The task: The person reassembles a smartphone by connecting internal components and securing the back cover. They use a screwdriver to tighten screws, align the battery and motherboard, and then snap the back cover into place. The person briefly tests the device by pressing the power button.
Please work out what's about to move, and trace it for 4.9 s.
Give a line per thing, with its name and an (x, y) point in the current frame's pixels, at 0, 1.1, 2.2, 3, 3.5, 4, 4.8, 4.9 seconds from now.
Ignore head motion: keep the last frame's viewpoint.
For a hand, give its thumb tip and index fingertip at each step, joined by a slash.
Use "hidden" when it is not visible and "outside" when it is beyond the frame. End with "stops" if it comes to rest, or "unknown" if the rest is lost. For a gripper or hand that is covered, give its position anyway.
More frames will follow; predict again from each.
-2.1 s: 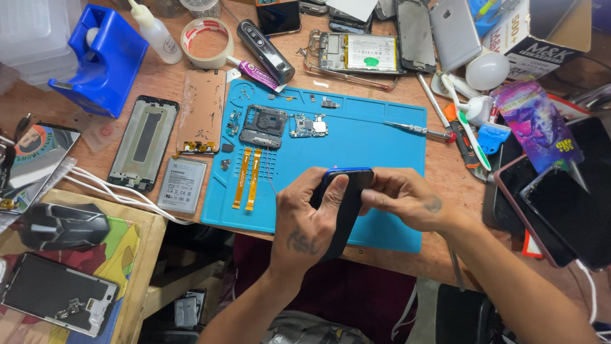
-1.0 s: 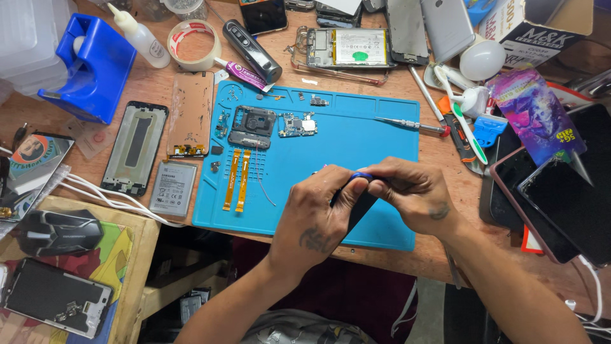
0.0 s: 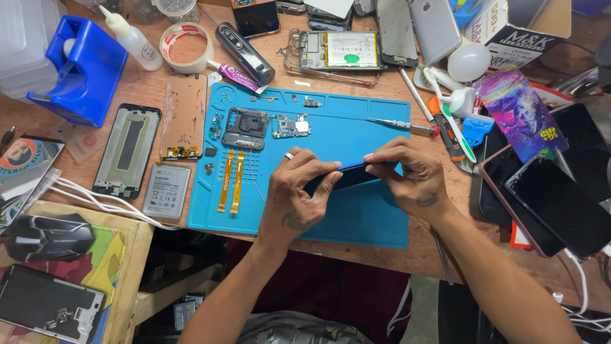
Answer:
blue Vivo smartphone: (351, 175) (348, 178) (341, 183) (334, 182) (327, 184) (325, 184) (337, 184) (335, 185)
left hand: (342, 177)/(340, 166) (341, 184)/(338, 170) (340, 191)/(336, 177) (318, 189)/(314, 175) (309, 190)/(310, 181) (307, 193)/(312, 185) (332, 191)/(330, 182) (331, 191)/(330, 183)
right hand: (370, 172)/(368, 163) (357, 177)/(356, 171) (348, 186)/(346, 176) (346, 185)/(344, 174) (330, 192)/(323, 177) (326, 190)/(319, 184) (351, 184)/(341, 181) (350, 184)/(340, 180)

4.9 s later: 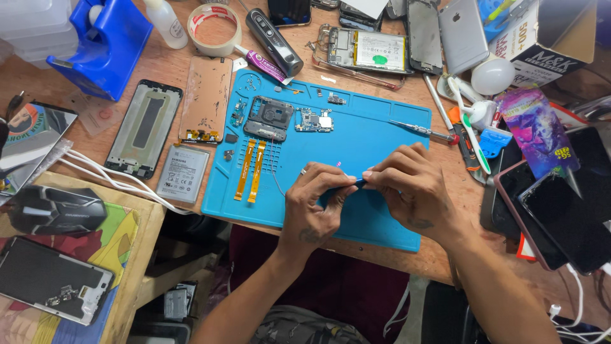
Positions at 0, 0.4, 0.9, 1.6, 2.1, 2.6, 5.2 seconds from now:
blue Vivo smartphone: (361, 183) (361, 130) (388, 143) (375, 155) (370, 157) (370, 160) (386, 144)
left hand: (356, 189)/(356, 180) (341, 167)/(333, 160) (367, 206)/(375, 171) (357, 192)/(364, 137) (361, 185)/(358, 143) (352, 157)/(352, 151) outside
right hand: (375, 183)/(367, 178) (392, 159)/(418, 108) (382, 175)/(385, 119) (371, 195)/(381, 120) (362, 207)/(384, 120) (352, 213)/(384, 122) (371, 184)/(397, 111)

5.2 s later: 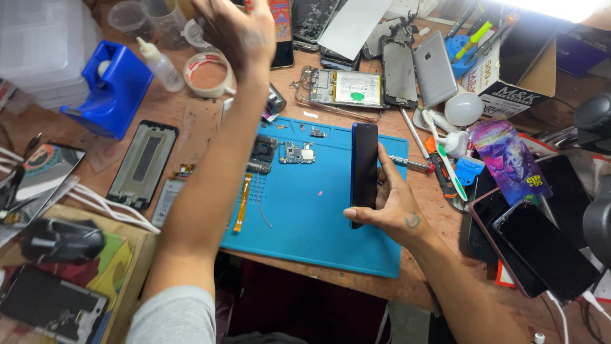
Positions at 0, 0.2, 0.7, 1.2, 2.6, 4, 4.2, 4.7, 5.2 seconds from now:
left hand: outside (318, 98)/(316, 91) outside (278, 66)/(249, 33) (270, 68)/(253, 58) (282, 35)/(242, 3) (279, 54)/(241, 14) (282, 20)/(245, 6) outside

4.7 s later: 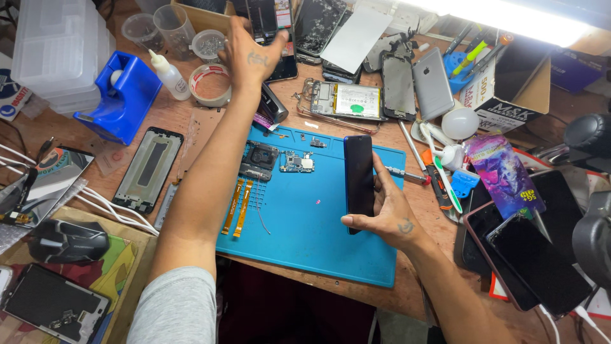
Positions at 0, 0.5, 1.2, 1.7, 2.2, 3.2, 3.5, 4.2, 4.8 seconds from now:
blue Vivo smartphone: (359, 183) (360, 183) (360, 184) (361, 184) (369, 174) (361, 182) (354, 185) (338, 203) (337, 207)
left hand: (283, 36)/(248, 23) (280, 4)/outside outside outside (343, 147)/(342, 136) (349, 235)/(351, 204) (341, 242)/(342, 207) (324, 210)/(322, 181) (317, 189)/(322, 183)
right hand: (344, 220)/(370, 153) (345, 221)/(369, 153) (346, 220)/(371, 152) (347, 221)/(372, 154) (362, 208)/(368, 150) (355, 212)/(356, 166) (345, 219)/(360, 163) (331, 240)/(349, 169) (324, 248)/(347, 175)

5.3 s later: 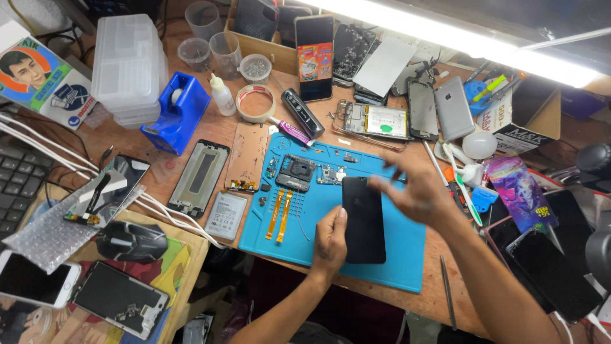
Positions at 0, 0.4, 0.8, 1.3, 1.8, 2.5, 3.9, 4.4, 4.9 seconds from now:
blue Vivo smartphone: (364, 220) (363, 221) (364, 220) (363, 219) (362, 219) (380, 232) (390, 222) stops
left hand: (342, 207)/(346, 230) (342, 210)/(349, 229) (345, 210)/(352, 228) (345, 210)/(353, 227) (341, 211)/(356, 224) (373, 244)/(378, 212) (389, 227)/(392, 202) (388, 212)/(391, 197) (386, 210)/(388, 205)
right hand: (372, 186)/(381, 158) (346, 31)/(350, 31) (333, 24)/(341, 23) (330, 24)/(343, 25) (364, 62)/(365, 50) (377, 262)/(386, 203) (378, 252)/(401, 196) (378, 248)/(406, 192) (375, 254)/(404, 197)

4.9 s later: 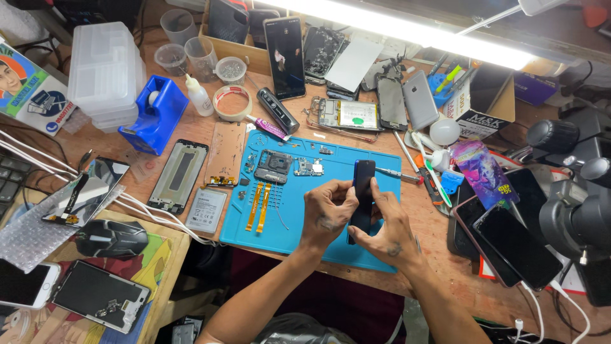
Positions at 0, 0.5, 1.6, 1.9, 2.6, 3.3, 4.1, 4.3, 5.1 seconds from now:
blue Vivo smartphone: (362, 200) (362, 203) (361, 205) (360, 207) (360, 206) (371, 200) (379, 196) (374, 195) (356, 192)
left hand: (354, 187)/(358, 184) (356, 205)/(359, 186) (354, 188)/(349, 166) (350, 181)/(356, 164) (343, 185)/(347, 169) (372, 218)/(368, 186) (357, 212)/(349, 190) (360, 217)/(356, 188) (367, 188)/(347, 175)
right hand: (349, 233)/(375, 178) (352, 235)/(373, 180) (350, 237)/(372, 182) (350, 240)/(369, 183) (352, 243)/(365, 184) (369, 227)/(377, 178) (395, 224)/(378, 189) (385, 204)/(373, 189) (370, 206)/(362, 203)

